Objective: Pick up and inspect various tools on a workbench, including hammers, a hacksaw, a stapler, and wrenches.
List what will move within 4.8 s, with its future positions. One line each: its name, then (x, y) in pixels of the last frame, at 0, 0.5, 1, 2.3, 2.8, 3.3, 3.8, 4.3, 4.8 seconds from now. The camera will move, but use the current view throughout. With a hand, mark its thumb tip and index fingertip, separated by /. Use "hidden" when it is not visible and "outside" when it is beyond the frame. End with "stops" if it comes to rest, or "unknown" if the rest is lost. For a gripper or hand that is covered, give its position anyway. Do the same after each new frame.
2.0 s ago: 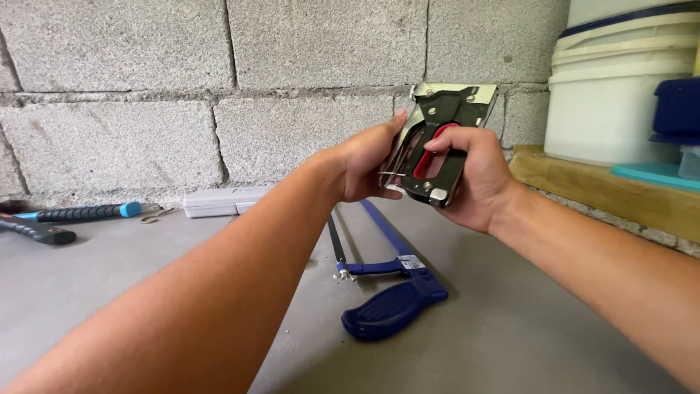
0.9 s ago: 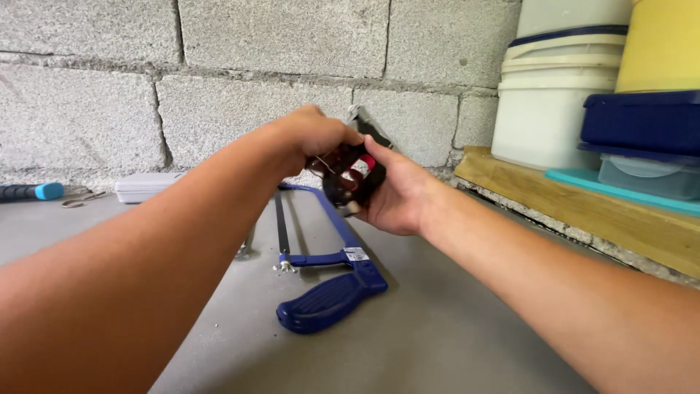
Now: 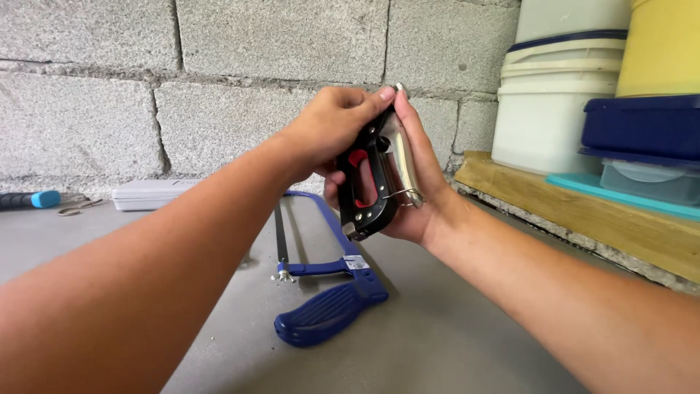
black and chrome staple gun: (372, 170) (343, 167) (357, 145) (398, 137) (389, 116) (362, 128) (366, 122) (360, 126) (364, 128)
left hand: (390, 87)/(383, 127) (360, 104)/(344, 110) (330, 97)/(331, 96) (386, 125)/(374, 126) (373, 58)/(355, 114) (372, 86)/(384, 73) (395, 85)/(379, 94) (384, 43)/(376, 96) (393, 47)/(386, 109)
right hand: (401, 85)/(336, 127) (343, 137)/(308, 154) (368, 118)/(330, 127) (412, 119)/(397, 122) (419, 84)/(373, 97) (385, 88)/(354, 106) (383, 95)/(336, 147) (344, 140)/(330, 148) (350, 141)/(336, 149)

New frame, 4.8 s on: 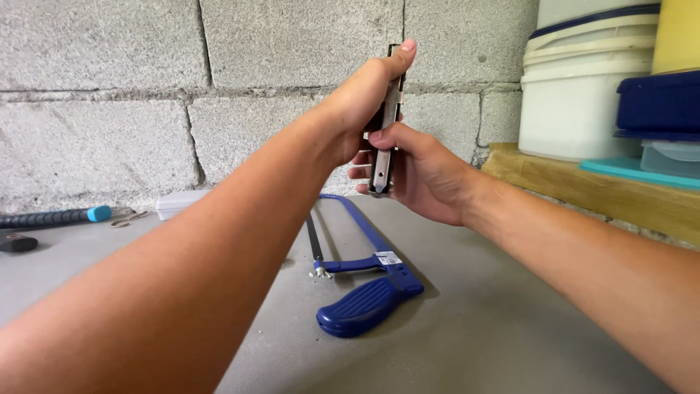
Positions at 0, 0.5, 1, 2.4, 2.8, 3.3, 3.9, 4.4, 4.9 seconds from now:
black and chrome staple gun: (386, 123) (408, 146) (416, 139) (417, 155) (447, 138) (441, 146) (306, 116) outside outside
left hand: (411, 44)/(406, 104) (451, 100)/(393, 71) (447, 106)/(388, 80) (423, 93)/(416, 94) (494, 155)/(449, 146) (440, 115)/(426, 139) (299, 98)/(308, 113) outside outside
right hand: (374, 136)/(361, 144) (379, 139)/(372, 138) (397, 124)/(379, 139) (418, 113)/(407, 132) (480, 105)/(421, 123) (463, 122)/(430, 140) (372, 128)/(354, 144) (9, 162)/(37, 182) outside

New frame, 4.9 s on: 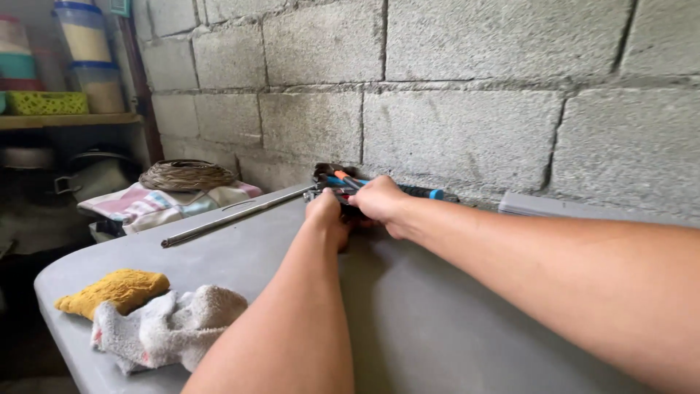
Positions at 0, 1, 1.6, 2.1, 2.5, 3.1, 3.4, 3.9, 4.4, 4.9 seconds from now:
black and chrome staple gun: (337, 198) (472, 247) stops
left hand: (329, 193)/(339, 195) (405, 191)/(402, 175) outside outside outside outside outside outside outside outside
right hand: (348, 198)/(349, 204) (639, 214)/(635, 222) outside outside outside outside outside outside outside outside

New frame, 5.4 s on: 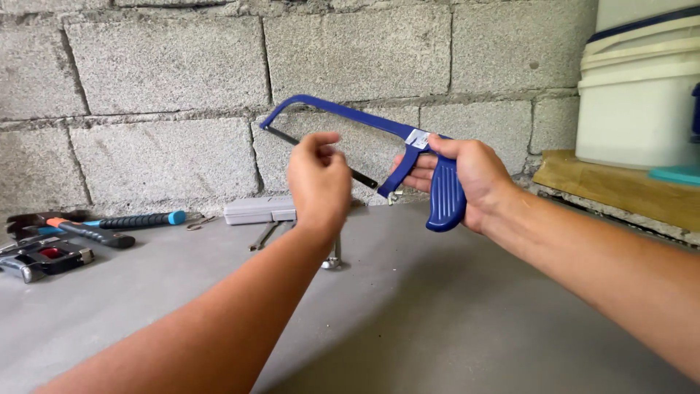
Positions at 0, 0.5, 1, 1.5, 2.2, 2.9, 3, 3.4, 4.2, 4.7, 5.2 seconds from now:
blue hacksaw: (372, 148) (372, 154) (366, 151) (367, 148) (369, 144) (371, 142) (371, 142) (371, 141) (391, 165) (396, 169) (401, 174)
left hand: (340, 154)/(339, 138) (344, 166)/(352, 159) (335, 156)/(347, 147) (330, 153)/(347, 142) (353, 153)/(355, 146) (360, 155)/(357, 145) (361, 156)/(358, 144) (362, 160)/(356, 143) (360, 184)/(363, 187) (348, 187)/(349, 191) (333, 189)/(334, 193)
right hand: (433, 135)/(408, 147) (440, 149)/(415, 159) (441, 152)/(415, 161) (443, 146)/(417, 157) (454, 142)/(425, 156) (458, 140)/(429, 156) (458, 141)/(428, 156) (461, 139)/(430, 154) (474, 140)/(446, 158) (484, 143)/(458, 161) (491, 142)/(462, 164)

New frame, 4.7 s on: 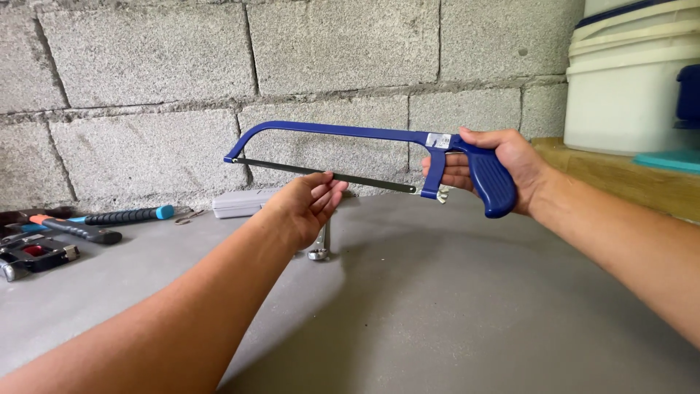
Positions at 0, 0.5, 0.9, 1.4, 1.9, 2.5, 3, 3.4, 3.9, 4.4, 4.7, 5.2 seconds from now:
blue hacksaw: (375, 156) (381, 161) (390, 160) (382, 112) (369, 128) (357, 138) (139, 135) outside outside (73, 279) stops
left hand: (328, 175)/(329, 179) (314, 178)/(315, 182) (284, 182)/(290, 184) (379, 152)/(385, 174) (388, 148)/(398, 162) (352, 157)/(368, 180) outside/(46, 151) outside outside (270, 202)/(268, 206) (303, 214)/(272, 196) (307, 234)/(299, 236)
right hand: (460, 128)/(436, 147) (468, 127)/(441, 150) (474, 129)/(450, 148) (460, 117)/(444, 127) (427, 153)/(410, 160) (408, 131)/(412, 143) (164, 161)/(178, 152) outside outside (314, 220)/(315, 218) (329, 229)/(334, 228) (330, 232)/(328, 234)

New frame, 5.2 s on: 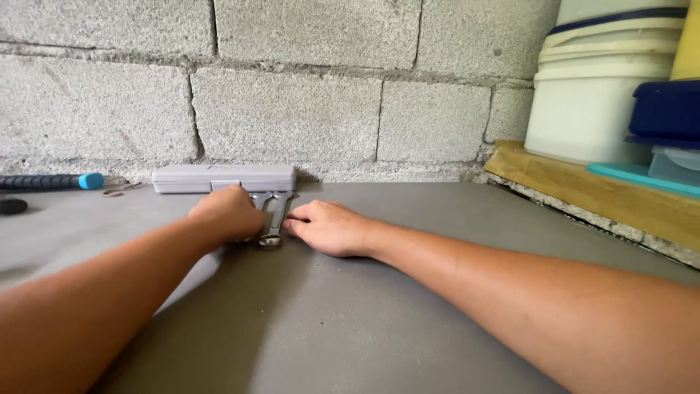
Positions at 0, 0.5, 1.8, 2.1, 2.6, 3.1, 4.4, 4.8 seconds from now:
medium silver wrench: hidden hidden (243, 232) (237, 230) (220, 223) (257, 222) (345, 187) (341, 174)
large silver wrench: (259, 204) (259, 204) (259, 204) (259, 204) (259, 204) (259, 204) (299, 235) (296, 239)
largest silver wrench: (277, 219) (287, 215) (312, 219) (315, 211) (323, 219) (338, 203) (338, 181) (360, 187)
left hand: (258, 223)/(250, 223) (274, 224)/(280, 218) (249, 225)/(236, 231) (245, 224)/(227, 218) (235, 206)/(233, 211) (281, 195)/(273, 199) (288, 234)/(286, 222) (298, 239)/(279, 227)
right hand: (284, 223)/(282, 225) (294, 222)/(283, 224) (320, 226)/(302, 209) (346, 214)/(332, 203) (308, 226)/(328, 216) (353, 204)/(359, 214) (325, 177)/(317, 185) (339, 162)/(324, 170)

